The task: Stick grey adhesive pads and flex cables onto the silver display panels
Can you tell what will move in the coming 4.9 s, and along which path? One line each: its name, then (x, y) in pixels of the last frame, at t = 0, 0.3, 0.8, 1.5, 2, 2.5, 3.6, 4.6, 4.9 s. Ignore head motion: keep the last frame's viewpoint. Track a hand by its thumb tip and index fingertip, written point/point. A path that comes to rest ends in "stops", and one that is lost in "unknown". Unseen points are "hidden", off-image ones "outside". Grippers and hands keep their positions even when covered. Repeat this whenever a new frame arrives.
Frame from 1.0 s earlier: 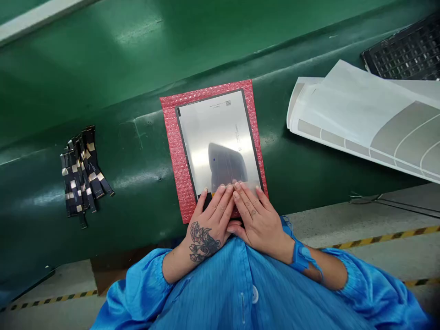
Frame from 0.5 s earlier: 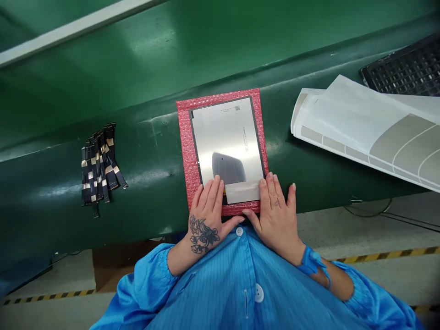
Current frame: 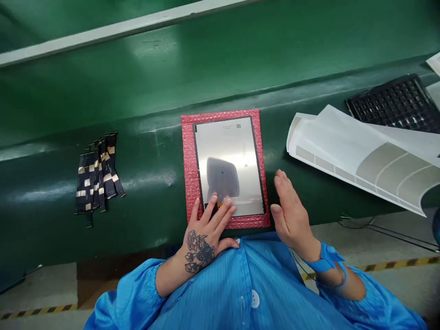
black flex cable: hidden hidden hidden hidden (67, 169) (20, 175) (218, 148) (215, 153) (217, 152)
left hand: (242, 244)/(234, 207) (228, 248)/(224, 211) (210, 218)/(200, 186) (98, 182)/(91, 188) (80, 181)/(71, 177) (89, 178)/(89, 182) (211, 200)/(218, 192) stops
right hand: (271, 205)/(278, 178) (234, 174)/(227, 150) (233, 150)/(224, 134) (244, 141)/(239, 128) (244, 142)/(239, 131) (233, 153)/(228, 152) (217, 176)/(226, 182) (216, 179)/(225, 185) (217, 178)/(224, 186)

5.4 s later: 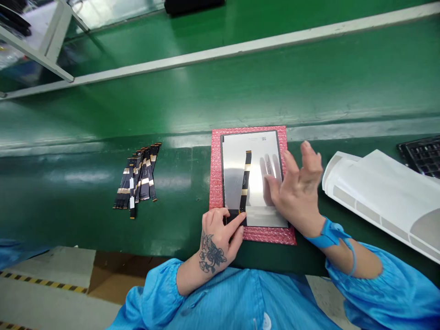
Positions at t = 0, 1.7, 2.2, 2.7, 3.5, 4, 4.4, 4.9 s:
silver display panel on red bubble wrap: (253, 179) (219, 81) hidden hidden hidden hidden hidden hidden
white backing sheet with grey pads: (385, 200) (385, 200) (385, 200) outside (317, 134) (318, 199) (312, 195) (323, 203)
grey adhesive pad: hidden hidden hidden hidden (331, 111) (325, 186) (319, 184) (328, 187)
left hand: (238, 226)/(245, 213) (217, 59)/(210, 53) (398, 186)/(410, 179) outside (355, 121)/(299, 117) (322, 178)/(293, 173) (315, 176)/(290, 173) (324, 179)/(292, 174)

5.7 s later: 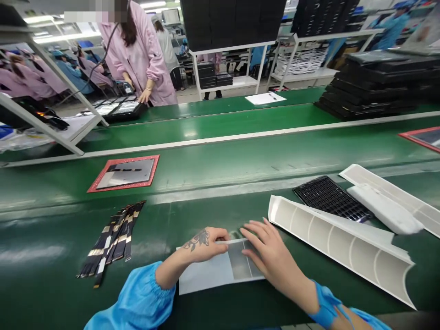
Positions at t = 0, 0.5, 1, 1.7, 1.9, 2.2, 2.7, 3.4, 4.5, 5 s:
white backing sheet with grey pads: (227, 266) (223, 273) (228, 266) (224, 263) (223, 265) (224, 262) (224, 260) (224, 258) (230, 271) (245, 238)
grey adhesive pad: (239, 262) (239, 266) (238, 262) (235, 262) (235, 263) (231, 261) (233, 258) (231, 259) hidden (316, 311)
left hand: (228, 248)/(227, 251) (236, 246)/(235, 247) (236, 245)/(238, 247) (234, 239)/(239, 235) (233, 243)/(240, 241) (233, 241)/(236, 245) (230, 241)/(235, 242) (230, 242)/(232, 248) (233, 241)/(239, 239) (247, 218)/(254, 228)
right hand: (250, 244)/(242, 235) (242, 241)/(237, 235) (241, 244)/(238, 237) (239, 245)/(235, 241) (239, 247)/(236, 241) (235, 255)/(234, 244) (240, 249)/(239, 244) (238, 243)/(233, 241) (238, 249)/(237, 257) (357, 323)/(339, 326)

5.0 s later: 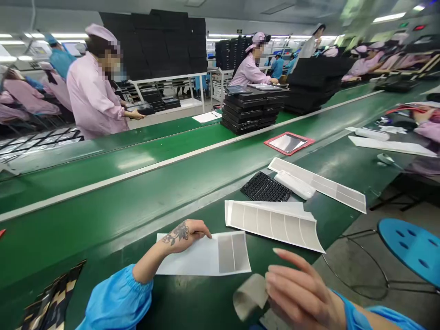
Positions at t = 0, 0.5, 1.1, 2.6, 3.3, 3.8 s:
white backing sheet with grey pads: (205, 254) (259, 216) (268, 217) stops
grey adhesive pad: (250, 295) (283, 294) (183, 239) (186, 208) (182, 223) (181, 223)
left hand: (203, 233)/(211, 240) (255, 201)/(265, 206) (169, 235)/(174, 228) (165, 239)/(171, 229) stops
right hand: (272, 288)/(265, 298) (299, 282)/(292, 285) (193, 231)/(194, 233) (192, 221)/(189, 211) (189, 221)/(187, 220) (185, 226)/(187, 223)

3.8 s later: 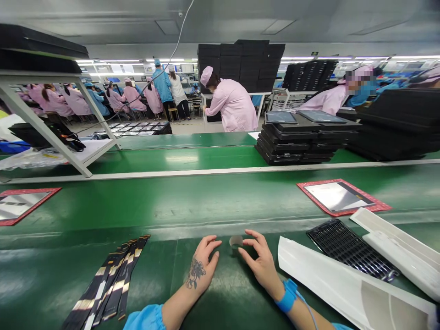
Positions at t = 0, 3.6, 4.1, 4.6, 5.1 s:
grey adhesive pad: (236, 243) (324, 251) (288, 261) (248, 286) (236, 314)
silver display panel on red bubble wrap: (338, 196) outside (235, 286) (234, 280) (234, 280)
left hand: (215, 252)/(222, 244) (225, 222)/(229, 214) (228, 233)/(233, 229) (255, 321)/(232, 309) (227, 313)/(218, 307)
right hand: (241, 248)/(242, 246) (317, 254)/(324, 252) (284, 269)/(292, 263) (257, 298)/(254, 289) outside/(254, 325)

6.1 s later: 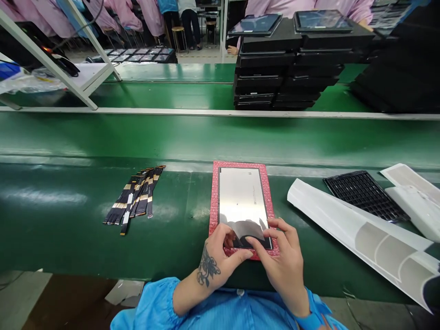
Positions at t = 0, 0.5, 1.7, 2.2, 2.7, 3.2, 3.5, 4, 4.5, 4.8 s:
grey adhesive pad: (246, 228) (242, 226) (251, 233) (255, 236) stops
left hand: (248, 248)/(235, 243) (231, 228)/(230, 239) (233, 229)/(232, 237) (238, 233)/(238, 239) stops
right hand: (253, 235)/(261, 236) (250, 235)/(259, 234) (270, 234)/(269, 243) (270, 238)/(271, 245) stops

